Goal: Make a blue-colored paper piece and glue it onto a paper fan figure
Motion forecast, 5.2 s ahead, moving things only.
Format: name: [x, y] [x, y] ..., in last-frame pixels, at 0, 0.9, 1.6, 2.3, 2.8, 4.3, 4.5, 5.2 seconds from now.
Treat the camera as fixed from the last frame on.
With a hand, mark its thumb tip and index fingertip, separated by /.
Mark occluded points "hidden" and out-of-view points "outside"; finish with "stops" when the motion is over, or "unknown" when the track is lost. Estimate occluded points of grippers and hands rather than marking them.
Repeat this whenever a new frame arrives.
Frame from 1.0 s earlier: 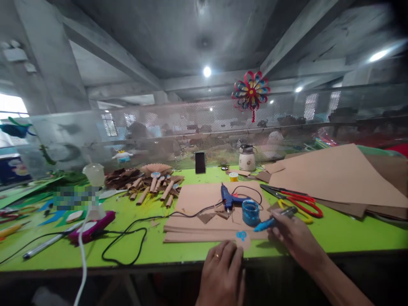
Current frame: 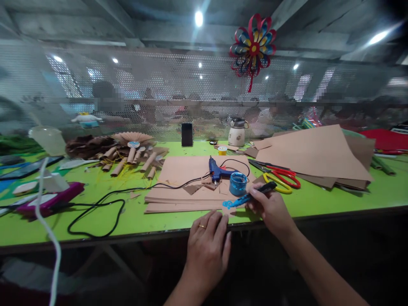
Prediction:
right hand: [248, 189]/[250, 195] [248, 190]/[249, 196] [248, 191]/[250, 198] [246, 194]/[247, 198] [245, 195]/[248, 199] stops

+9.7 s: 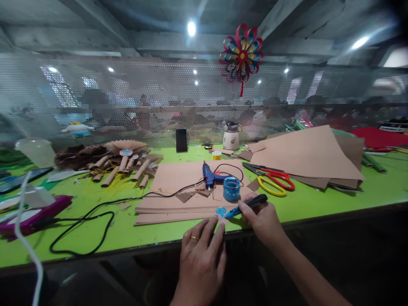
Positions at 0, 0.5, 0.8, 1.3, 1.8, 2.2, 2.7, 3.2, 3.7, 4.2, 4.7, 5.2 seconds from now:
black pen with blue paint-covered tip: [246, 207] [248, 206] [247, 207] [247, 206] [247, 206] [249, 204] [243, 174] [235, 176] [271, 177] [248, 205] [243, 208] [242, 209]
right hand: [238, 201]/[241, 207] [240, 201]/[244, 207] [240, 202]/[244, 209] [240, 201]/[244, 207] [240, 201]/[244, 207] [242, 200]/[246, 205] [236, 170]/[240, 176] [228, 177]/[238, 183] [265, 172]/[267, 174] [243, 201]/[245, 205] [235, 206]/[239, 209] [234, 207]/[237, 210]

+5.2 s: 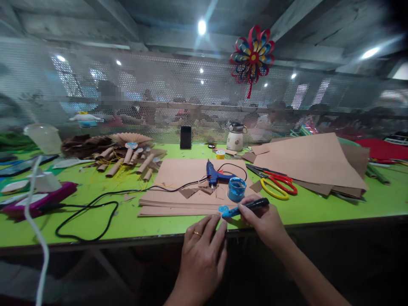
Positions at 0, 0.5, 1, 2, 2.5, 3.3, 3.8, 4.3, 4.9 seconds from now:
black pen with blue paint-covered tip: [246, 207] [250, 208] [247, 209] [249, 208] [247, 209] [252, 209] [249, 208] [248, 209] [256, 206]
right hand: [239, 205]/[241, 208] [243, 204]/[245, 208] [240, 206]/[242, 209] [242, 205]/[244, 209] [241, 206]/[243, 210] [244, 205]/[247, 209] [245, 205]/[246, 210] [241, 206]/[243, 210] [250, 200]/[252, 207]

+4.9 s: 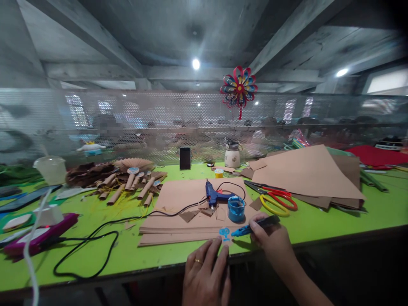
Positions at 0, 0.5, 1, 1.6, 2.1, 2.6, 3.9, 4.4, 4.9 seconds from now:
right hand: [249, 220]/[253, 227] [250, 220]/[254, 227] [254, 215]/[257, 224] [253, 217]/[256, 224] [253, 219]/[256, 225] [253, 213]/[256, 218] [244, 220]/[248, 226] stops

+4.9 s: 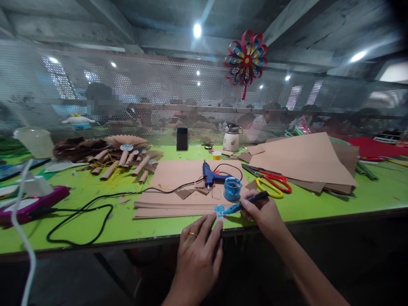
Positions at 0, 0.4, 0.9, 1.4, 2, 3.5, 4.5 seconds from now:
right hand: [241, 199]/[244, 203] [239, 201]/[242, 205] [238, 200]/[241, 204] [234, 206]/[235, 207] [234, 205]/[236, 206] [235, 206]/[237, 207] [238, 203]/[240, 206]

